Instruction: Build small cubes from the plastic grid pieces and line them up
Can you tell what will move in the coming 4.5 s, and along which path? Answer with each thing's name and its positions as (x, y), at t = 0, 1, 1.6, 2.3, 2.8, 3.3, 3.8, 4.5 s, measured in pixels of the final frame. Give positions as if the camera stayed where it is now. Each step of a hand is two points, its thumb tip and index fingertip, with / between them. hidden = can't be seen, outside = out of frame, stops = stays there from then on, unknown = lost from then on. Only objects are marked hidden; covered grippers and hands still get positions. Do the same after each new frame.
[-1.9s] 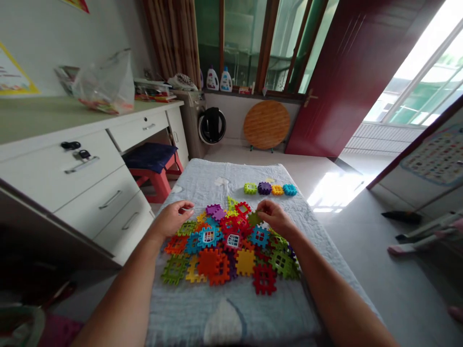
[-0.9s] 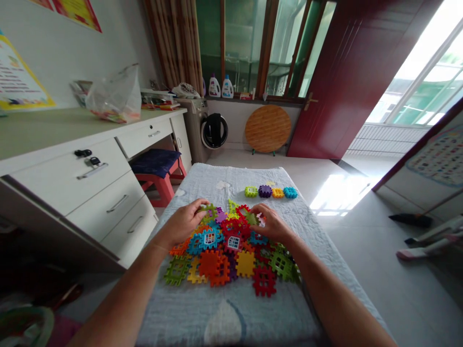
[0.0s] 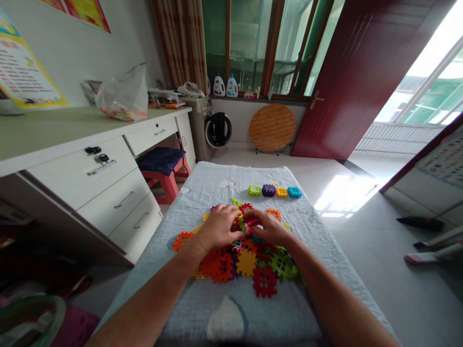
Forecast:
solid green grid tile: (223, 223) (223, 222) (226, 219) (241, 188) stops
left hand: (243, 232)/(243, 217) (224, 231)/(226, 214) (222, 230)/(225, 216) (236, 197)/(239, 187) (236, 198)/(241, 190) (237, 195)/(242, 187) (236, 196)/(242, 189) (234, 197)/(239, 196)
right hand: (253, 229)/(243, 220) (267, 213)/(265, 209) (268, 213)/(266, 208) (273, 210)/(271, 206) stops

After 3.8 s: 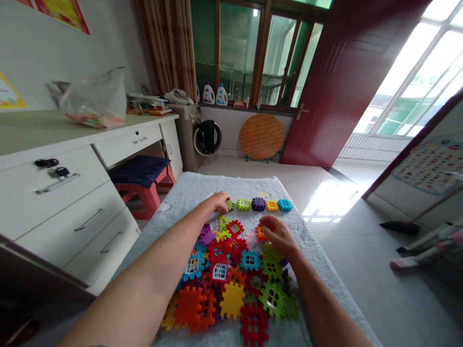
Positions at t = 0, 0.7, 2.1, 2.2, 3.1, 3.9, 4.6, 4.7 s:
red grid tile stack: (234, 228) (234, 228) (234, 228) (240, 235) (217, 246) (203, 237) (206, 240) (206, 240)
left hand: (223, 212)/(230, 203) (220, 214)/(227, 212) (206, 242)/(214, 235) (204, 241)/(211, 233) (213, 248)/(216, 226) (203, 240)/(202, 228) stops
right hand: (262, 229)/(259, 224) (262, 229)/(260, 224) (257, 231)/(254, 231) (253, 236)/(252, 235) (218, 260)/(215, 243) (246, 231)/(243, 230) (222, 248)/(212, 247) (221, 249)/(211, 248)

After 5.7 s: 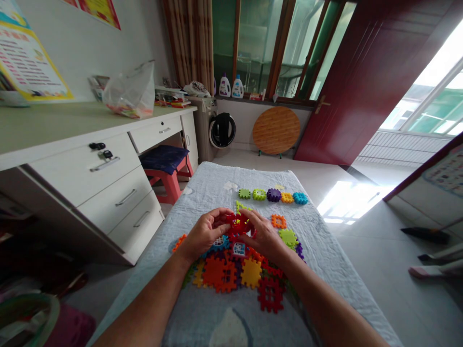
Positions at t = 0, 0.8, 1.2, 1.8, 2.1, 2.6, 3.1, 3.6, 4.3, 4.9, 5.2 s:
red grid tile stack: (237, 224) (241, 226) (245, 224) (245, 220) (228, 193) stops
left hand: (232, 225)/(234, 214) (239, 234)/(239, 211) (241, 231)/(247, 214) (241, 228)/(248, 216) (225, 201)/(227, 192) (226, 199)/(229, 194) (225, 199)/(228, 194) (224, 197)/(228, 195) (224, 197)/(228, 194) (223, 196)/(230, 185) (215, 207)/(221, 198)
right hand: (239, 236)/(238, 213) (246, 233)/(242, 218) (247, 234)/(243, 216) (253, 231)/(249, 207) (296, 202)/(299, 192) (301, 209)/(300, 205) (299, 210)/(299, 207) (299, 211)/(298, 207) (299, 211)/(297, 206) (298, 211)/(297, 207) (295, 212)/(293, 210)

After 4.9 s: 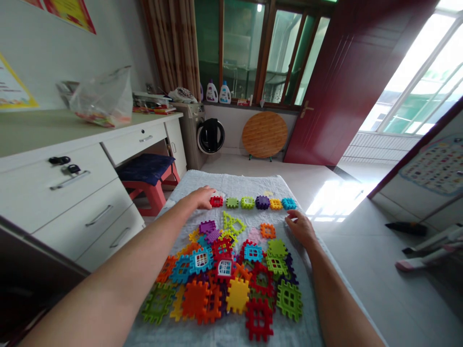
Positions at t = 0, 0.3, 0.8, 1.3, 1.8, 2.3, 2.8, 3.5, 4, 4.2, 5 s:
red tile with white window: (224, 267) (224, 267) (224, 267) (224, 267) (224, 267) (224, 267) (224, 262) (222, 255) (234, 243) (235, 240) (239, 238)
left hand: (209, 208)/(217, 194) (199, 221)/(206, 211) (195, 234)/(202, 226) (181, 235)/(184, 226) (188, 239)/(192, 232) (190, 239)/(195, 233) (189, 239)/(194, 232) (214, 267)/(229, 252) (228, 245)/(239, 237) (229, 239)/(235, 225) (237, 247)/(241, 225)
right hand: (287, 218)/(286, 213) (284, 220)/(282, 217) (268, 236)/(268, 226) (265, 230)/(268, 223) (267, 225)/(265, 220) (221, 283)/(214, 245) (232, 264)/(228, 255) (245, 235)/(244, 226) (241, 240)/(240, 233) (243, 240)/(241, 233) (243, 239)/(244, 230)

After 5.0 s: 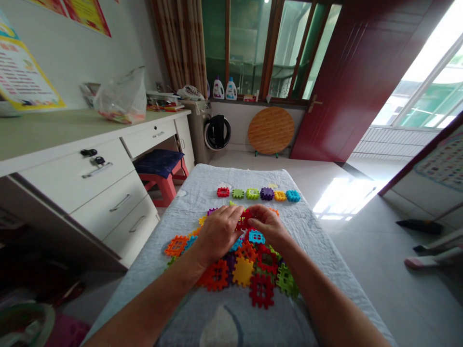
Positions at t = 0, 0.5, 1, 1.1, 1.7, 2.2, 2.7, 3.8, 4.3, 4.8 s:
red tile with white window: (244, 221) (246, 218) (243, 217) (243, 217) (214, 189) (225, 189) stops
left hand: (242, 229)/(246, 209) (244, 227)/(246, 207) (244, 224)/(246, 206) (244, 225)/(247, 204) (215, 198)/(217, 187) (221, 198)/(225, 189) (220, 197)/(225, 193) (219, 198)/(223, 178) (200, 227)/(205, 213) (220, 225)/(219, 217)
right hand: (248, 221)/(249, 214) (250, 220)/(250, 213) (250, 220)/(248, 212) (249, 221)/(248, 212) (287, 197)/(286, 194) (272, 215)/(271, 214) (271, 217)/(271, 215) (279, 212)/(278, 208) (270, 217)/(269, 211) (272, 217)/(270, 213)

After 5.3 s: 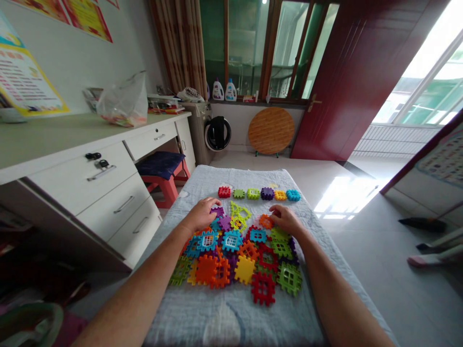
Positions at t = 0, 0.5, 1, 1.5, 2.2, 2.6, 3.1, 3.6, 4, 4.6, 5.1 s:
purple grid tile: (217, 211) (218, 205) (217, 212) (226, 221) (212, 209) (214, 209) (209, 192) stops
purple grid tile: (224, 223) (224, 223) (224, 223) (227, 225) (214, 212) (215, 212) (210, 194) stops
left hand: (214, 214)/(221, 208) (215, 200)/(218, 203) (223, 218)/(226, 209) (223, 232)/(233, 217) (211, 219)/(215, 207) (210, 219)/(214, 209) (207, 200)/(210, 190) (206, 201)/(212, 192) (206, 198)/(211, 193) (207, 199)/(211, 193) (206, 199)/(212, 186)

